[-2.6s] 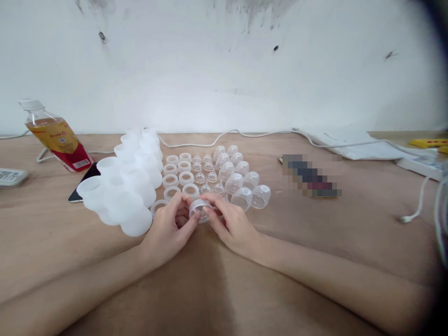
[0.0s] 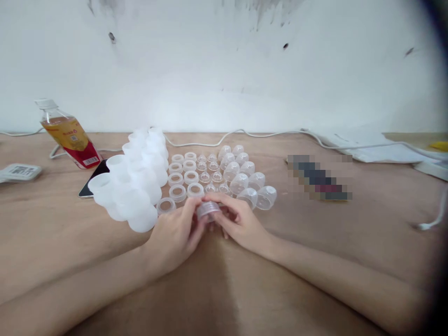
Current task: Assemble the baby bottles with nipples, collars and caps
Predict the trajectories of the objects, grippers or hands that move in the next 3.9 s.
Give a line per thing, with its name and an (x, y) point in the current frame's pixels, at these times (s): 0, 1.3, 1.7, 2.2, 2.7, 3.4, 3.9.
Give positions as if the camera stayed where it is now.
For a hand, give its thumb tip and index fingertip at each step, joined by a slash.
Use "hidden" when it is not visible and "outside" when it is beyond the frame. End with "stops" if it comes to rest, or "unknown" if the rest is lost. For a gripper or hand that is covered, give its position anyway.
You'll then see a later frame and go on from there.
clear collar with nipple: (208, 211) (220, 206) (225, 204) (227, 207) (225, 217) (215, 209) (217, 213)
frosted white baby bottle: (138, 210) (187, 213) (182, 212) (193, 219) (187, 232) (186, 219) (187, 221)
left hand: (204, 222)/(205, 208) (198, 226)/(196, 211) (193, 214)/(191, 215) (200, 231)/(197, 218) (197, 229)/(200, 231) (189, 232)/(193, 204) (191, 235)/(195, 206)
right hand: (211, 212)/(202, 200) (229, 206)/(224, 189) (231, 205)/(239, 198) (227, 215)/(223, 192) (222, 234)/(214, 209) (220, 221)/(213, 198) (219, 232)/(208, 201)

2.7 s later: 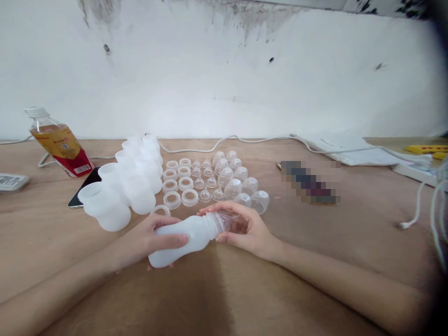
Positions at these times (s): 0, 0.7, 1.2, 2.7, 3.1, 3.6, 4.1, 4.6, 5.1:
clear collar with nipple: (218, 223) (209, 215) (212, 220) (203, 203) (198, 195) (194, 193) (198, 199) (202, 205) (200, 202)
frosted white baby bottle: (182, 240) (180, 226) (181, 228) (174, 219) (172, 212) (169, 210) (173, 215) (176, 219) (174, 218)
clear dome cap: (260, 202) (260, 202) (260, 202) (270, 211) (278, 188) (219, 206) (224, 200) (223, 203) (226, 198)
left hand: (191, 237)/(195, 239) (183, 240)/(188, 211) (186, 243)/(189, 213) (179, 228)/(176, 205) (176, 219)/(175, 201) (175, 217)/(175, 202) (180, 222)/(180, 207) stops
right hand: (216, 241)/(208, 215) (214, 228)/(206, 204) (214, 239)/(202, 208) (269, 219)/(268, 201) (270, 201)/(270, 177) (223, 214)/(225, 195) (221, 209)/(227, 192) (219, 214)/(224, 194) (224, 208)/(229, 189)

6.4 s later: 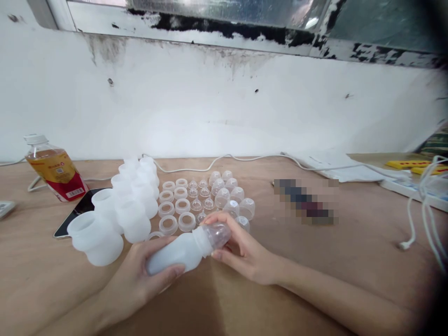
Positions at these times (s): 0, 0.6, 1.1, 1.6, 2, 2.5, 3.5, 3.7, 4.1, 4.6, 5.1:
clear collar with nipple: (204, 240) (205, 246) (234, 206) (257, 159) (253, 157) (254, 161) stops
frosted white baby bottle: (176, 255) (178, 265) (203, 227) (252, 173) (248, 172) stops
clear dome cap: (217, 234) (217, 242) (251, 196) (260, 152) (255, 150) (256, 154) stops
clear screw collar: (155, 238) (155, 238) (155, 238) (155, 238) (155, 238) (155, 238) (155, 238) (155, 238) (172, 255) (177, 235) (175, 234)
clear silicone nipple: (221, 234) (221, 234) (221, 234) (221, 234) (221, 234) (221, 234) (221, 234) (221, 234) (220, 234) (206, 247) (202, 237)
left hand: (185, 263)/(187, 250) (183, 278)/(185, 246) (181, 269)/(175, 227) (173, 261)/(184, 234) (176, 268)/(194, 251) (190, 320)/(200, 257) (175, 296)/(190, 260) (169, 279)/(174, 247) (176, 278)/(187, 252) (180, 242)/(181, 221) (181, 244)/(178, 219)
right hand: (214, 251)/(208, 226) (207, 265)/(206, 236) (239, 217)/(239, 179) (254, 163)/(257, 148) (249, 159)/(257, 141) (208, 326)/(192, 265) (219, 280)/(206, 248) (223, 254)/(221, 222) (224, 241)/(219, 238) (207, 252)/(205, 244) (206, 244)/(200, 231)

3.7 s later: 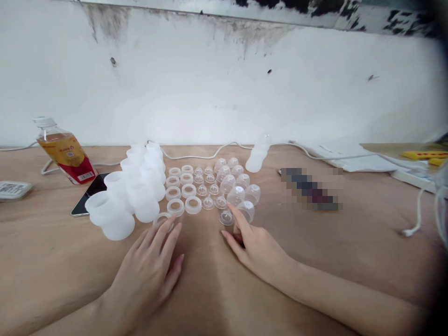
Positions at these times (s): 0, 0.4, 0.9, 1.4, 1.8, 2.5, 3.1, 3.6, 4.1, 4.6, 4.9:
clear screw collar: (163, 221) (183, 231) (187, 214) (185, 212) (188, 214) (193, 219) (198, 218) stops
clear silicone nipple: (226, 217) (226, 217) (212, 228) (209, 218) (215, 214) (208, 217) (200, 217) (200, 220) (200, 222) (199, 217) (200, 217)
left hand: (179, 253)/(183, 225) (185, 252)/(195, 230) (189, 222)/(189, 203) (190, 224)/(186, 202) (191, 226)/(189, 205) (196, 231)/(195, 209) (198, 228)/(201, 205) (197, 219)/(198, 215) (198, 219)/(199, 217) (196, 220)/(194, 218) (195, 219)/(194, 219)
right hand: (228, 234)/(227, 206) (229, 222)/(225, 220) (213, 232)/(211, 225) (214, 224)/(207, 213) (212, 222)/(210, 206) (214, 227)/(191, 213) (203, 217)/(195, 209) (203, 218)/(199, 217) (204, 218)/(203, 220) stops

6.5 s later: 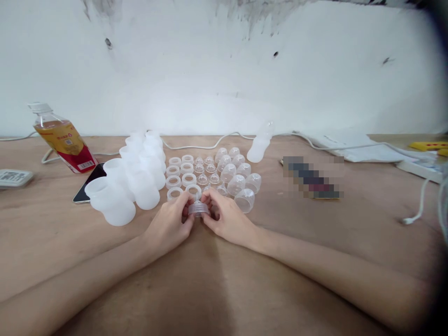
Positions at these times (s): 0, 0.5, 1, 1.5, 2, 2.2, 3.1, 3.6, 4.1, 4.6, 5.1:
clear screw collar: (199, 209) (200, 208) (200, 206) (199, 205) (200, 202) (199, 205) (201, 206) (203, 207) (206, 209) (209, 202) (219, 194)
clear silicone nipple: (199, 203) (200, 203) (200, 204) (199, 201) (200, 199) (199, 199) (201, 203) (206, 199) (212, 203) (218, 199) (228, 193)
frosted white baby bottle: (111, 202) (111, 202) (111, 202) (111, 202) (111, 202) (111, 202) (111, 202) (111, 202) (86, 204) (184, 202) (185, 204)
left hand: (191, 213)/(193, 209) (191, 212)/(194, 209) (195, 208)/(195, 205) (192, 208)/(195, 203) (193, 206)/(196, 201) (193, 209)/(195, 201) (195, 206)/(196, 203) (169, 215)/(168, 197) (118, 209)/(109, 193) (189, 212)/(187, 192) (187, 213)/(186, 194)
right hand: (205, 215)/(203, 206) (208, 212)/(204, 205) (206, 206)/(205, 204) (206, 210)/(204, 204) (206, 207)/(204, 201) (205, 210)/(204, 203) (207, 206)/(206, 202) (208, 205)/(210, 183) (210, 209)/(212, 198) (212, 201)/(213, 193) (219, 201)/(216, 183)

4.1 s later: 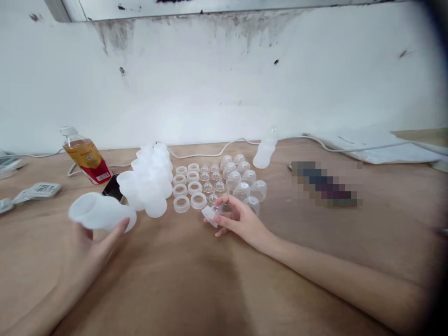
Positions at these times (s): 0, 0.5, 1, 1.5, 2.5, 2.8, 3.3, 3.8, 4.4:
clear screw collar: (210, 217) (213, 210) (222, 202) (217, 215) (216, 215) (216, 216) (216, 213) (216, 218) (222, 223)
clear silicone nipple: (216, 211) (221, 207) (231, 201) (225, 211) (226, 212) (226, 212) (225, 210) (227, 217) hidden
frosted white baby bottle: (104, 213) (190, 210) (190, 212) (188, 222) (189, 221) (188, 222) (188, 220) (189, 223) (195, 228)
left hand: (129, 217)/(122, 202) (194, 220)/(192, 200) (192, 221)/(191, 202) (193, 218)/(195, 211) (193, 228)/(197, 209) (192, 227)/(196, 209) (193, 226)/(196, 207) (192, 229)/(198, 210) (191, 239)/(200, 218)
right hand: (214, 217)/(217, 206) (215, 209)/(217, 201) (222, 209)/(219, 192) (218, 229)/(212, 207) (215, 218)/(210, 207) (217, 220)/(214, 204) (213, 221)/(212, 206) (214, 227)/(211, 208) (212, 209)/(222, 221)

